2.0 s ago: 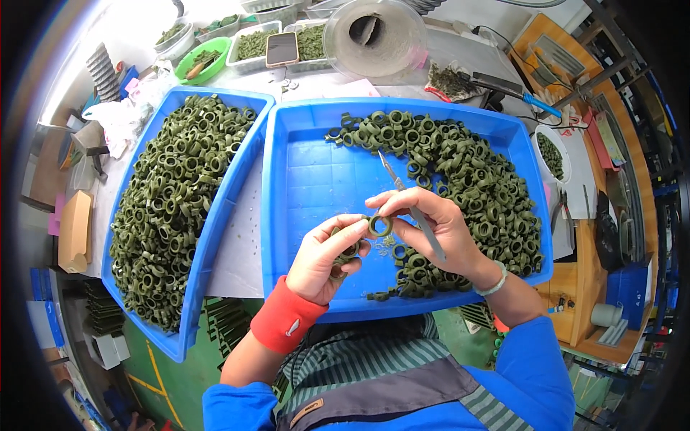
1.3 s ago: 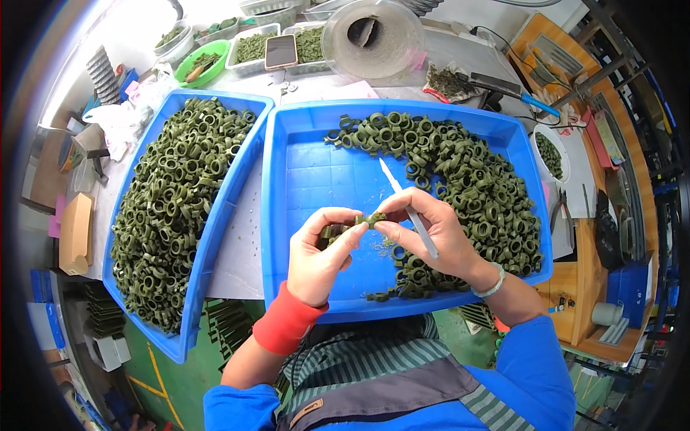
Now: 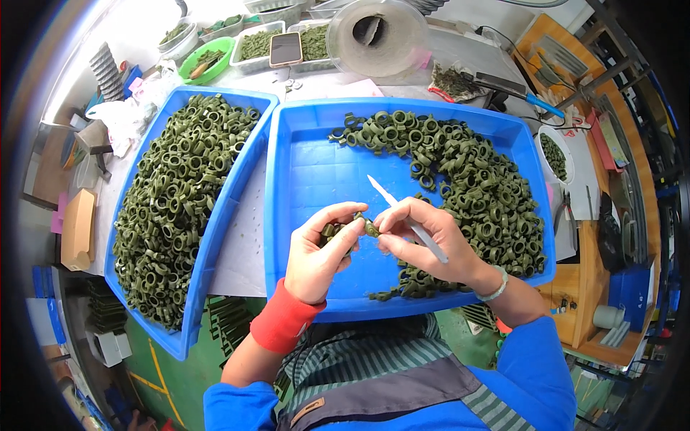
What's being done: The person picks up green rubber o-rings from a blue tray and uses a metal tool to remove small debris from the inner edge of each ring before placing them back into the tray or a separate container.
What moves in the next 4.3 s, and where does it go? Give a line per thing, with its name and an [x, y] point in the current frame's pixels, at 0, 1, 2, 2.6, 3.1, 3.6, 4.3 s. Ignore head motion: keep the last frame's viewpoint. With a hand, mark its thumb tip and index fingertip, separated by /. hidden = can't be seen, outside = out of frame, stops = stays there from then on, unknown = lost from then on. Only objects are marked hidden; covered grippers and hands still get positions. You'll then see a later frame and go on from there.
metal scalpel: [409, 220] [408, 212] [416, 218] [418, 210] [419, 204] [419, 209] [418, 209]
green rubber ring: [369, 226] [375, 230] [372, 223] [376, 216] [379, 215] [377, 217] [379, 226]
left hand: [358, 226]/[363, 209] [366, 231]/[368, 211] [357, 223]/[364, 209] [361, 224]/[364, 211] [373, 228]/[366, 212] [364, 228]/[363, 218] [359, 229]/[364, 222]
right hand: [385, 241]/[384, 229] [390, 231]/[389, 223] [388, 235]/[386, 222] [390, 225]/[388, 212] [393, 220]/[388, 205] [395, 221]/[379, 208] [395, 219]/[383, 215]

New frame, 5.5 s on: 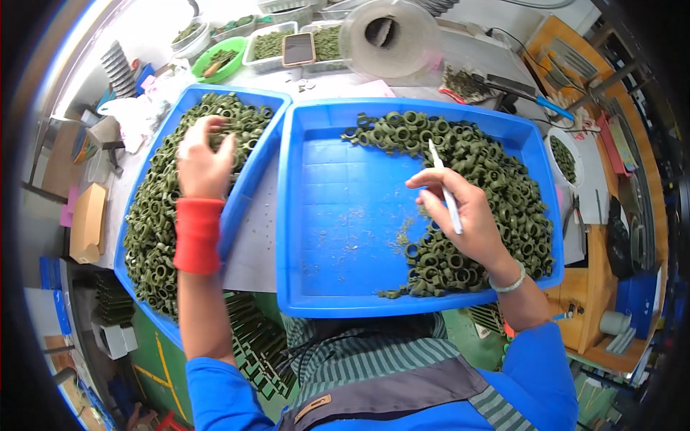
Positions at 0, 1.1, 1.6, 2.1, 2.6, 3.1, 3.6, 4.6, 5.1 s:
metal scalpel: [445, 189] [431, 205] [430, 207] [419, 214] [428, 211] [464, 194] [439, 212] [422, 211] [451, 197]
green rubber ring: hidden [394, 225] [399, 224] [394, 225] [393, 228] [386, 240] [385, 250] [393, 212] [379, 223]
left hand: [231, 137]/[221, 121] [375, 235]/[378, 225] [377, 232]/[377, 215] [380, 239]/[384, 220] [376, 235]/[378, 222] [370, 232]/[381, 223] [378, 237]/[387, 232] [375, 233]/[374, 217] [362, 214]/[378, 206]
right hand: [425, 197]/[417, 183] [403, 219]/[402, 205] [409, 228]/[407, 216] [397, 234]/[394, 221] [409, 212]/[395, 212] [439, 197]/[419, 202] [427, 214]/[415, 228] [401, 226]/[396, 206] [443, 212]/[446, 209]

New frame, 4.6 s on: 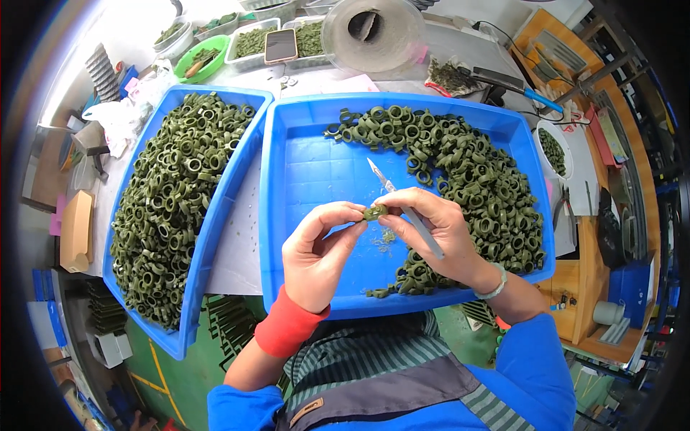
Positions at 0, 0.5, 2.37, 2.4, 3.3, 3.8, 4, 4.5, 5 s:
metal scalpel: [406, 209] [437, 192] [433, 192] [441, 185] [423, 193] [418, 208] [419, 210] [438, 195] [438, 213]
green rubber ring: [376, 211] [363, 222] [333, 234] [333, 232] [348, 252] [349, 254] [347, 252] [343, 259] [341, 247]
green rubber ring: hidden hidden [378, 219] [375, 217] [381, 221] [382, 227] [380, 227] [379, 239] [374, 235]
left hand: [359, 233]/[356, 216] [344, 214]/[361, 205] [363, 232]/[362, 214] [360, 232]/[361, 213] [363, 223]/[365, 219] [365, 224]/[370, 222] [362, 222]/[367, 222] stops
right hand: [385, 225]/[380, 205] [429, 208]/[432, 205] [407, 210]/[402, 196] [411, 202]/[408, 188] [395, 210]/[392, 198] [397, 210]/[384, 216] [399, 208]/[383, 214] [431, 187]/[414, 203] [423, 212]/[412, 218]

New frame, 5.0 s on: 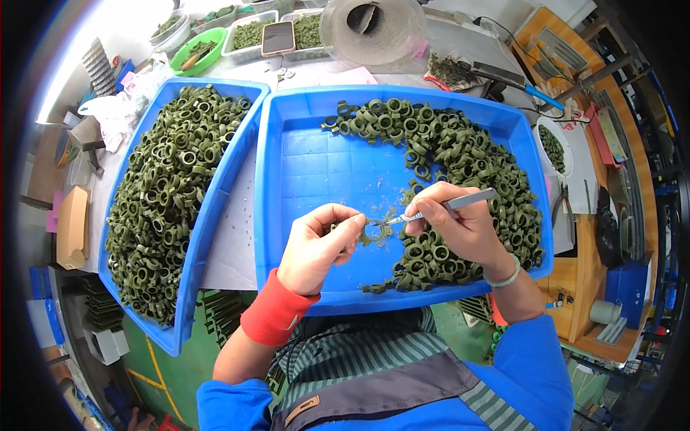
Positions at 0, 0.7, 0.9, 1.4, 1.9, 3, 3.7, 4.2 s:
metal scalpel: [438, 208] [413, 203] [411, 203] [414, 196] [437, 170] [449, 183] [423, 233] [465, 215]
green rubber ring: [337, 242] [334, 225] [332, 225] [330, 230] [327, 245] [331, 245] [337, 232] [353, 242]
green rubber ring: [372, 230] [378, 211] [376, 215] [376, 211] [357, 209] [338, 238] [341, 225] [357, 234]
green rubber ring: hidden hidden hidden hidden hidden [368, 219] [364, 196] [375, 189]
left hand: [357, 220]/[362, 221] [359, 209]/[366, 203] [361, 214]/[368, 203] [365, 221]/[363, 200] [343, 204]/[353, 191] [350, 213]/[356, 210] [343, 197]/[350, 192] [362, 203]/[363, 200]
right hand: [422, 207]/[410, 213] [388, 226]/[388, 207] [394, 226]/[389, 212] [387, 223]/[390, 203] [424, 185]/[426, 177] [444, 172]/[423, 183] [399, 249]/[403, 224] [435, 205]/[423, 181]

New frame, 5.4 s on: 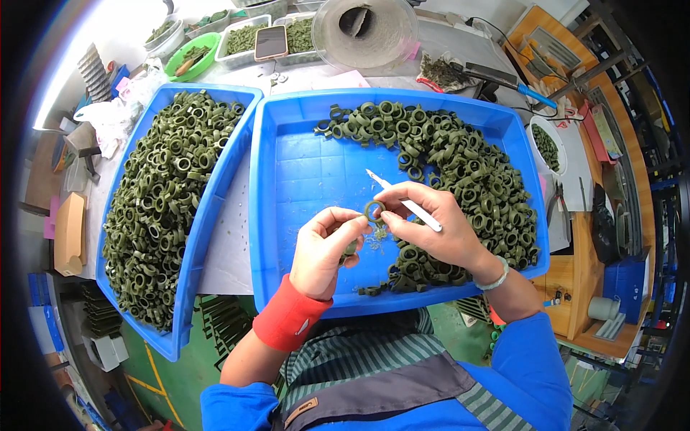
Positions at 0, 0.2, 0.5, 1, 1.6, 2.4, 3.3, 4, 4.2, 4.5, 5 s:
metal scalpel: [404, 200] [406, 201] [406, 195] [402, 198] [402, 198] [401, 203] [401, 211] [429, 180] [413, 199] [415, 201] [427, 196]
green rubber ring: [346, 254] [346, 255] [343, 253] [330, 233] [328, 234] [329, 232] [342, 248] hidden hidden hidden hidden
green rubber ring: [351, 247] [352, 247] [349, 245] [340, 227] [339, 224] [338, 228] [326, 230] hidden hidden hidden hidden
green rubber ring: [374, 210] [377, 213] [377, 209] [376, 208] [376, 211] [374, 221] [372, 228] hidden hidden hidden hidden
left hand: [359, 219]/[361, 219] [360, 221]/[362, 219] [359, 216]/[365, 208] [363, 227]/[359, 210] [367, 224]/[363, 210] [359, 233]/[360, 216] [360, 230]/[363, 221] [150, 135]/[146, 129] [168, 149]/[160, 136] [347, 222]/[352, 205] [363, 226]/[365, 211]
right hand: [390, 219]/[378, 200] [391, 218]/[380, 201] [395, 213]/[387, 203] [381, 222]/[379, 202] [387, 222]/[382, 205] [393, 220]/[379, 213] [384, 237]/[380, 221] [410, 184]/[397, 165] [408, 226]/[411, 220] [408, 227]/[408, 222] [406, 194]/[388, 195]

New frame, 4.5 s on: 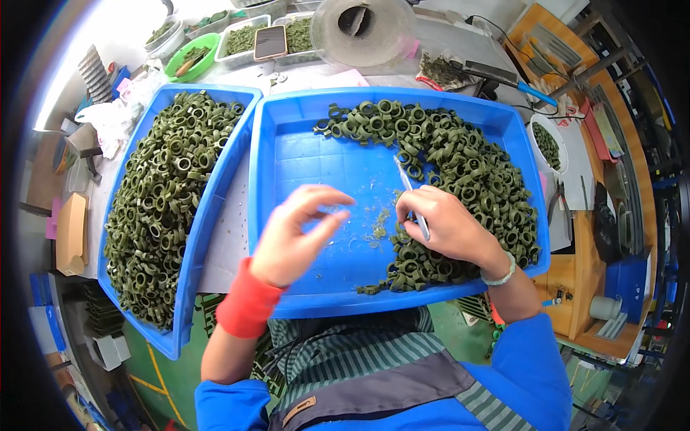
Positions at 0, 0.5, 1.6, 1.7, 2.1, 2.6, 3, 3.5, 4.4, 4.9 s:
metal scalpel: [413, 199] [424, 194] [422, 175] [426, 174] [426, 190] [408, 233] [395, 190] [409, 192] [394, 204] [392, 205]
green rubber ring: hidden [375, 220] [360, 208] [355, 210] [361, 217] [353, 202] [361, 204] [367, 211] [372, 228] [371, 230]
left hand: [344, 220]/[349, 204] [360, 224]/[362, 210] [347, 221]/[351, 209] [340, 217]/[346, 210] [346, 225]/[352, 209] [339, 213]/[342, 201] [352, 220]/[350, 199] [357, 226]/[357, 207] [362, 228]/[365, 217] [360, 227]/[363, 219]
right hand: [406, 225]/[406, 220] [403, 192]/[385, 193] [423, 176]/[397, 165] [440, 163]/[409, 162] [426, 181]/[409, 192] [391, 241]/[392, 229] [385, 212]/[377, 192] [392, 199]/[377, 184] [384, 228]/[380, 220] [385, 230]/[379, 223]

